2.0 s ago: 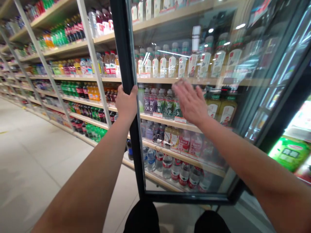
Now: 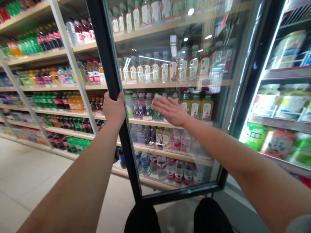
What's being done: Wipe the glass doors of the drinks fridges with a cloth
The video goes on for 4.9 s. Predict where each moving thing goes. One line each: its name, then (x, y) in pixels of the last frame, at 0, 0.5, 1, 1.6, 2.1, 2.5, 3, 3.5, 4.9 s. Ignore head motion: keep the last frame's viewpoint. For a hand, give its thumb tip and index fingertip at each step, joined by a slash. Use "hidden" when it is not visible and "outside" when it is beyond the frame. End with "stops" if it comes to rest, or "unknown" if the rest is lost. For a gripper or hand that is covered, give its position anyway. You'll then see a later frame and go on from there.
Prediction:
small pale cleaning cloth: (158, 102) (169, 84) (174, 85) (164, 106) (170, 91) (174, 90) (180, 83) (171, 99) (176, 118)
left hand: (122, 94)/(115, 93) (121, 93)/(114, 93) (121, 93)/(112, 93) (121, 94)/(113, 93) (121, 94)/(114, 93) (121, 94)/(113, 93) (121, 94)/(113, 93) (121, 94)/(114, 93) (153, 108)/(148, 90)
right hand: (165, 111)/(153, 103) (168, 102)/(159, 90) (172, 103)/(165, 89) (169, 115)/(158, 107) (172, 104)/(162, 93) (175, 103)/(166, 93) (179, 99)/(174, 84) (174, 110)/(165, 100) (180, 125)/(171, 120)

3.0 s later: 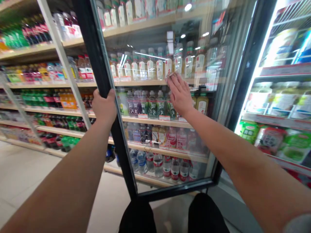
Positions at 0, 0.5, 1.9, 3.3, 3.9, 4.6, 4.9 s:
small pale cleaning cloth: (173, 80) (165, 96) (171, 115) (183, 92) (180, 121) (165, 132) (180, 112)
black-framed glass fridge door: (169, 92) (169, 92) (164, 92) (160, 90) (161, 92) (159, 90) (159, 90)
left hand: (112, 91)/(104, 90) (113, 91)/(105, 90) (146, 105)/(141, 87) (144, 105)/(139, 89) (144, 130)/(137, 118) stops
right hand: (172, 96)/(167, 80) (168, 108)/(158, 97) (174, 123)/(165, 118) (180, 107)/(176, 96) (182, 128)/(174, 121) (168, 137)/(160, 131) (175, 124)/(175, 111)

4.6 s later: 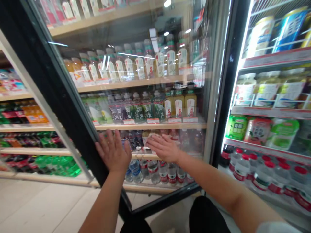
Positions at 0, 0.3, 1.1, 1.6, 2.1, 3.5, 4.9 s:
small pale cleaning cloth: (153, 140) (167, 116) (179, 118) (166, 139) (155, 145) (179, 128) (199, 134)
left hand: (128, 143)/(116, 130) (128, 143)/(116, 131) (125, 144)/(116, 132) (128, 147)/(118, 137) (131, 157)/(120, 148) stops
right hand: (158, 145)/(147, 141) (164, 129)/(161, 116) (175, 130)/(174, 118) (170, 145)/(161, 140) (159, 151)/(148, 148) (175, 140)/(171, 130) (192, 138)/(198, 128)

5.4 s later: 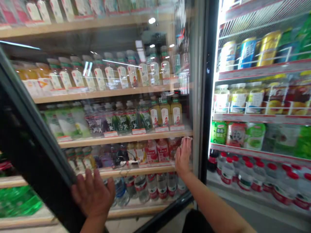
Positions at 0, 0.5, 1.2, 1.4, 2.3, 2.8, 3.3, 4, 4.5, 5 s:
small pale cleaning cloth: (187, 142) (174, 138) (192, 139) (176, 134) (165, 133) (150, 131) (126, 141) (104, 114) (140, 123) (131, 136)
black-framed glass fridge door: (117, 102) (120, 102) (116, 102) (118, 102) (117, 103) (117, 103) (118, 103) (127, 101) (128, 103) (130, 104)
left hand: (111, 176)/(95, 169) (111, 174)/(96, 168) (112, 175)/(96, 169) (112, 175)/(96, 168) (111, 177)/(96, 169) (111, 177)/(96, 169) (138, 159)/(137, 146) (123, 133)/(114, 115) (142, 134)/(143, 120) (133, 147)/(138, 132)
right hand: (179, 148)/(185, 139) (173, 144)/(173, 133) (185, 143)/(192, 133) (173, 144)/(174, 133) (161, 147)/(160, 135) (145, 146)/(143, 132) (134, 153)/(134, 131) (155, 124)/(159, 109) unknown

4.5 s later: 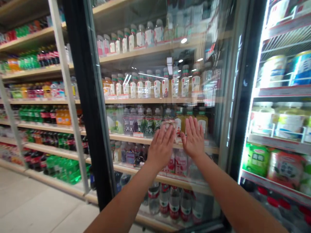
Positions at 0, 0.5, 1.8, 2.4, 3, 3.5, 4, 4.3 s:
small pale cleaning cloth: (169, 129) (159, 139) (119, 126) (125, 148) (115, 145) (121, 141) (115, 133) (116, 142)
left hand: (168, 139)/(173, 127) (159, 149)/(166, 137) (131, 143)/(128, 128) (133, 156)/(130, 140) (127, 158)/(120, 143) (136, 151)/(128, 137) (127, 147)/(119, 132) (127, 156)/(122, 140)

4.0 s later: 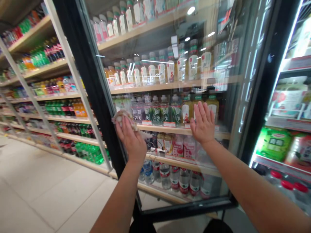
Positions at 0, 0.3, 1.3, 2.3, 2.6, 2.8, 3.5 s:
small pale cleaning cloth: (123, 120) (125, 128) (143, 109) (185, 112) (172, 108) (172, 102) (159, 127)
black-framed glass fridge door: (172, 95) (174, 96) (176, 97) (181, 97) (181, 95) (182, 97) (173, 97)
left hand: (136, 133)/(127, 119) (136, 141)/(130, 127) (154, 124)/(149, 106) (186, 124)/(192, 114) (176, 124)/(181, 111) (169, 121)/(180, 108) (156, 136)/(167, 126)
right hand: (192, 119)/(196, 105) (192, 120)/(196, 105) (201, 104)/(206, 86) (199, 107)/(204, 90) (199, 107)/(204, 91) (198, 107)/(205, 90) (199, 105)/(204, 88)

